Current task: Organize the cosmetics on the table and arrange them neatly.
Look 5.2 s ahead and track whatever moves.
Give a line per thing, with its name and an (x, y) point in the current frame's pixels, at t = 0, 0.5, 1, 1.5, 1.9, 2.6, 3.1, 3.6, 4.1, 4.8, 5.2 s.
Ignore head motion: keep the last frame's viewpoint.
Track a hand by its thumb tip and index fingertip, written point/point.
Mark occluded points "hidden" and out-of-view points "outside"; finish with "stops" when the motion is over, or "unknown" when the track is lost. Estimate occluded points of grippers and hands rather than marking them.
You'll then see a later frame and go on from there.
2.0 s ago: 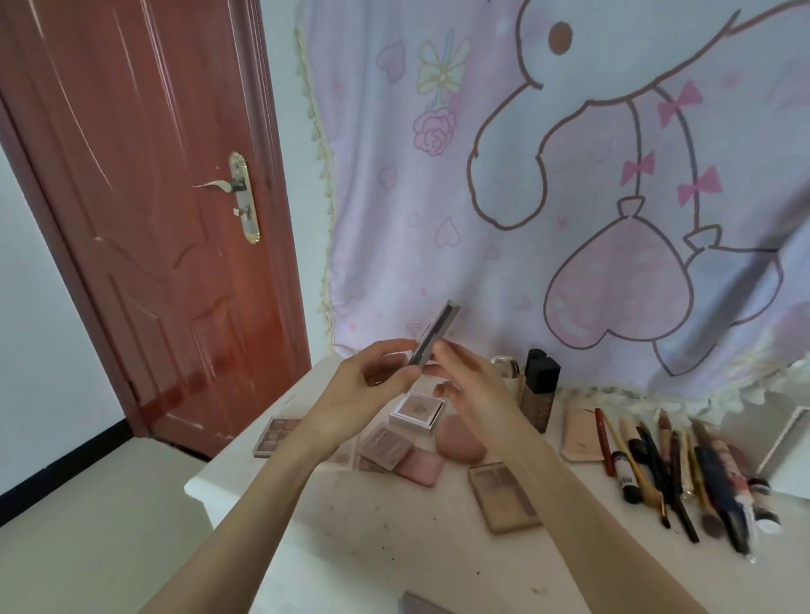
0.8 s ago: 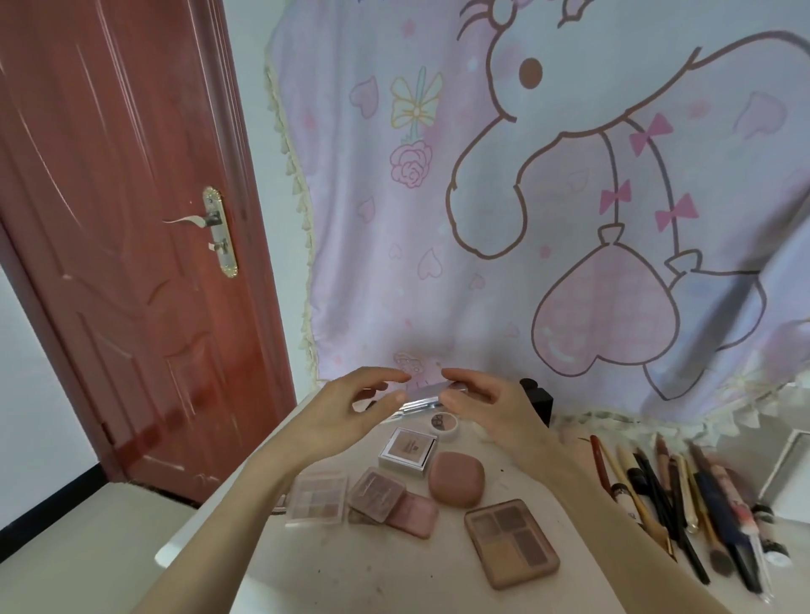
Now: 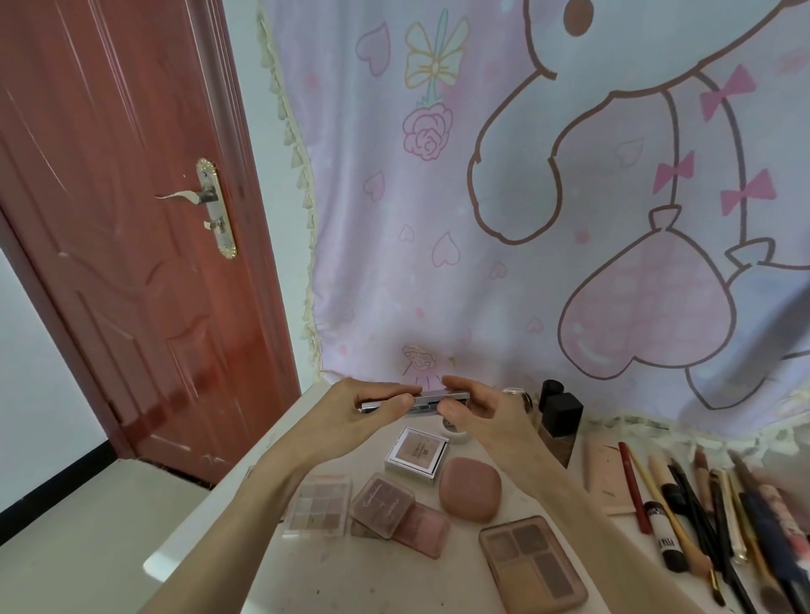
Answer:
silver rectangular mirror compact: (418, 401) (387, 407) (369, 398) (352, 383) (340, 390) stops
silver square compact: (418, 453) (418, 453) (418, 453) (418, 453) (418, 453) (418, 453) (418, 453) (405, 452) (430, 410) (430, 416) (433, 427)
left hand: (411, 397)/(424, 390) (390, 372)/(381, 367) (360, 381)/(326, 367) (372, 406)/(310, 366) (354, 414)/(305, 370) (358, 407)/(307, 371) (362, 419)/(342, 391) (366, 458)/(371, 440) (398, 436)/(385, 386) (444, 449)/(448, 379) (439, 452)/(439, 392)
right hand: (437, 404)/(438, 378) (402, 427)/(405, 386) (393, 379)/(392, 388) (373, 368)/(371, 375) (358, 376)/(347, 383) (371, 368)/(374, 377) (389, 392)/(391, 397) (406, 472)/(415, 455) (429, 403)/(418, 400) (438, 407)/(415, 412) (424, 428)/(422, 404)

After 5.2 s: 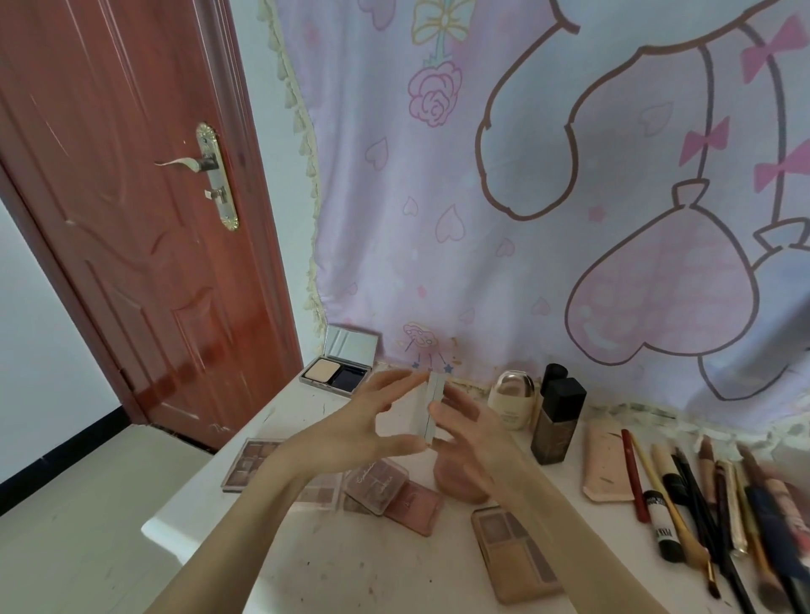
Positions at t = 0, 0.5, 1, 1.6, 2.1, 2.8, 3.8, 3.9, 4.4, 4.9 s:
silver square compact: (429, 408) (414, 400) (415, 397) (410, 395) (388, 381) (394, 375) (385, 372) (385, 373) (397, 381) (397, 381)
rounded pink powder compact: (457, 477) (457, 477) (457, 477) (457, 477) (457, 477) (457, 477) (457, 477) (457, 477) (457, 470) (474, 430)
left hand: (433, 434)/(436, 372) (416, 399)/(424, 382) (419, 425)/(429, 371) (410, 420)/(416, 397) (370, 359)/(385, 356) (369, 370)/(365, 357) (364, 396)/(345, 389) (368, 400)/(347, 387) (427, 475)/(420, 443) (462, 474)/(439, 398)
right hand: (419, 409)/(419, 383) (400, 440)/(416, 360) (433, 380)/(396, 393) (417, 387)/(393, 390) (400, 391)/(384, 379) (410, 363)/(408, 367) (409, 360)/(416, 361) (412, 363)/(419, 359) (449, 490)/(448, 427) (477, 418)/(465, 423)

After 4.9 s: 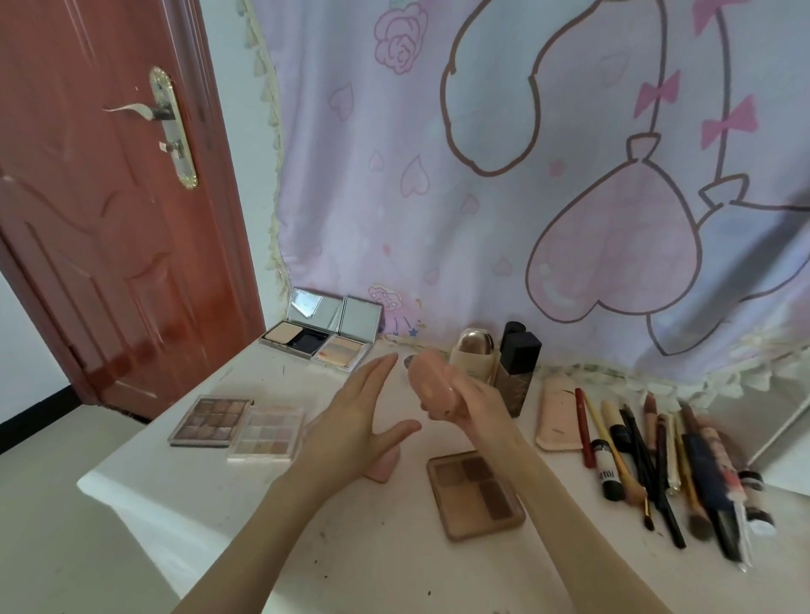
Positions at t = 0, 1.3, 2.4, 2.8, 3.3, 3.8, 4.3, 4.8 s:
rounded pink powder compact: (433, 382) (457, 385) (454, 388) (445, 391) (430, 384) (425, 375) (391, 355) (385, 363)
small round white eyeshadow pot: (410, 362) (410, 362) (410, 362) hidden hidden hidden hidden (426, 366)
left hand: (419, 421)/(398, 349) (471, 416)/(474, 351) (451, 397)/(470, 357) (444, 376)/(462, 364) (410, 322)/(409, 302) (437, 404)/(422, 358) (409, 379)/(396, 351) (396, 389)/(376, 365)
right hand: (435, 366)/(424, 372) (492, 358)/(442, 360) (481, 365)/(432, 372) (477, 367)/(428, 376) (456, 376)/(416, 377) (458, 368)/(419, 369) (412, 356)/(392, 359) (423, 393)/(405, 366)

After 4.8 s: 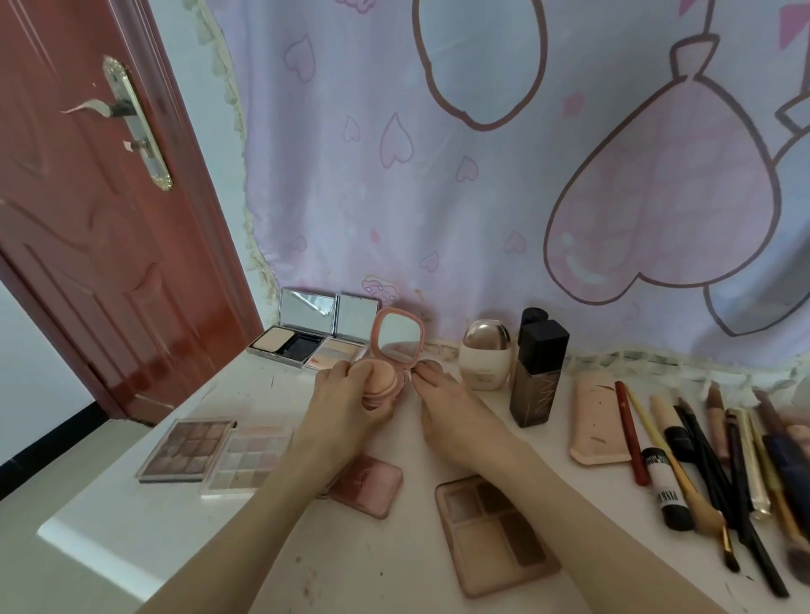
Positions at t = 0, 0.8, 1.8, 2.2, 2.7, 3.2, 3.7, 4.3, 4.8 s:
rounded pink powder compact: (383, 367) (396, 352) (393, 339) stops
tan contour palette: (495, 534) (495, 534) (503, 540) (499, 506) (530, 454) (531, 459) (526, 457) (521, 473) (500, 462)
left hand: (396, 398)/(374, 371) (412, 374)/(388, 350) (504, 517)/(492, 451) (525, 555)/(491, 427) (575, 525)/(520, 416) (551, 522)/(557, 400) (531, 520)/(553, 387) (466, 379)/(487, 363) (464, 373)/(426, 329)
right hand: (429, 400)/(406, 369) (422, 417)/(421, 367) (518, 447)/(499, 424) (538, 436)/(513, 430) (545, 425)/(500, 403) (551, 410)/(485, 400) (546, 412)/(478, 406) (540, 430)/(468, 437) (525, 438)/(467, 427)

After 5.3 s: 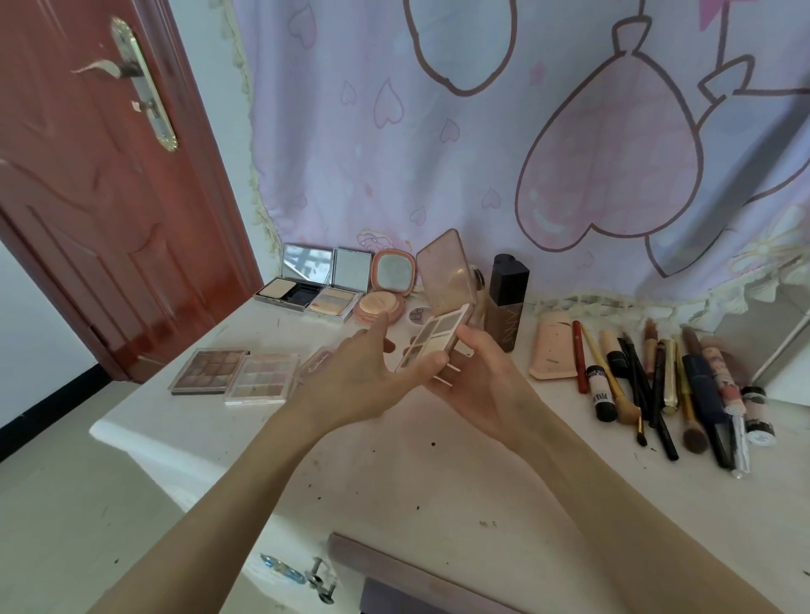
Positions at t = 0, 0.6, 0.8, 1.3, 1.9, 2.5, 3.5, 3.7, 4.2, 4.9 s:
tan contour palette: (434, 335) (279, 303) (253, 308) (243, 314) (248, 314) (238, 319) stops
dark nine-pan eyeshadow palette: (209, 372) (209, 372) (209, 372) (209, 372) (209, 372) (209, 372) (209, 372) (211, 367) (203, 385) (259, 374)
clear pastel eyeshadow palette: (262, 377) (262, 377) (262, 377) (262, 377) (262, 377) (262, 377) (262, 377) (262, 377) (258, 379) (327, 395)
pink blush case: (361, 393) (361, 393) (361, 393) (361, 393) (361, 393) (361, 393) (361, 393) (361, 393) (381, 386) (443, 385)
left hand: (447, 351)/(407, 300) (296, 324)/(253, 288) (272, 327)/(222, 288) (257, 332)/(213, 294) (262, 327)/(216, 295) (235, 348)/(181, 329) (223, 348)/(184, 331) (231, 356)/(196, 335) (228, 402)/(203, 366) (281, 392)/(267, 356)
right hand: (446, 326)/(423, 320) (310, 254)/(308, 271) (291, 266)/(283, 272) (278, 279)/(266, 276) (295, 275)/(303, 266) (373, 316)/(371, 320) (363, 322)/(381, 306) (356, 321)/(361, 305) (269, 402)/(261, 371) (329, 380)/(339, 391)

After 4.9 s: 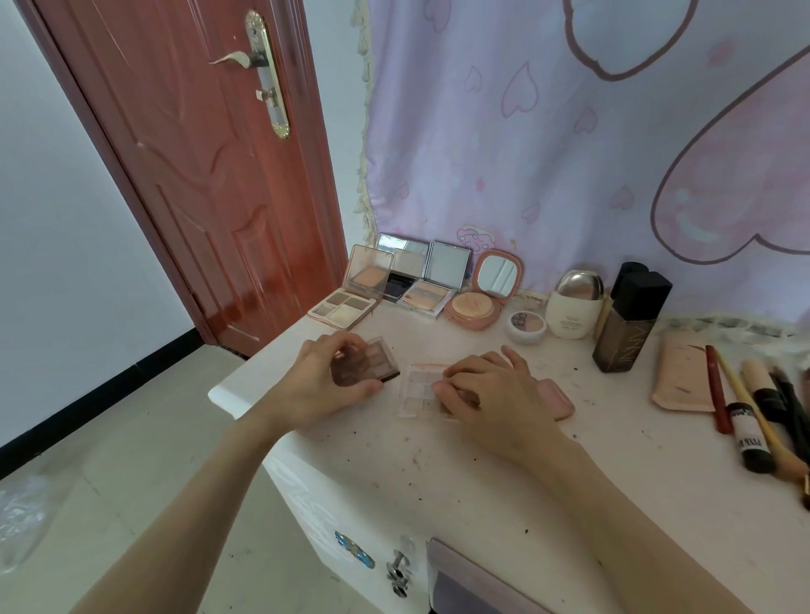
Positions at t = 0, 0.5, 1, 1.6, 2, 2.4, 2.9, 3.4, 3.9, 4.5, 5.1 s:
dark nine-pan eyeshadow palette: (364, 363) (474, 329) (480, 326) (480, 336) (478, 340) (447, 358) (397, 320) (377, 331) (383, 327) stops
pink blush case: (553, 400) hidden hidden hidden hidden (543, 386) stops
left hand: (381, 383)/(370, 346) (486, 370)/(480, 294) (487, 362)/(482, 288) (480, 314)/(462, 277) (483, 258)/(444, 256) (491, 279)/(454, 199) (415, 341)/(359, 291) (394, 348)/(346, 310) (399, 342)/(350, 293) (398, 338)/(354, 301) (396, 339)/(354, 300)
right hand: (433, 379)/(436, 390) (498, 312)/(445, 317) (497, 307)/(445, 310) (492, 309)/(446, 319) (477, 328)/(437, 328) (458, 314)/(447, 301) (426, 297)/(425, 294) (412, 308)/(410, 325) (416, 310)/(422, 310) (409, 299)/(409, 300) (417, 299)/(416, 303)

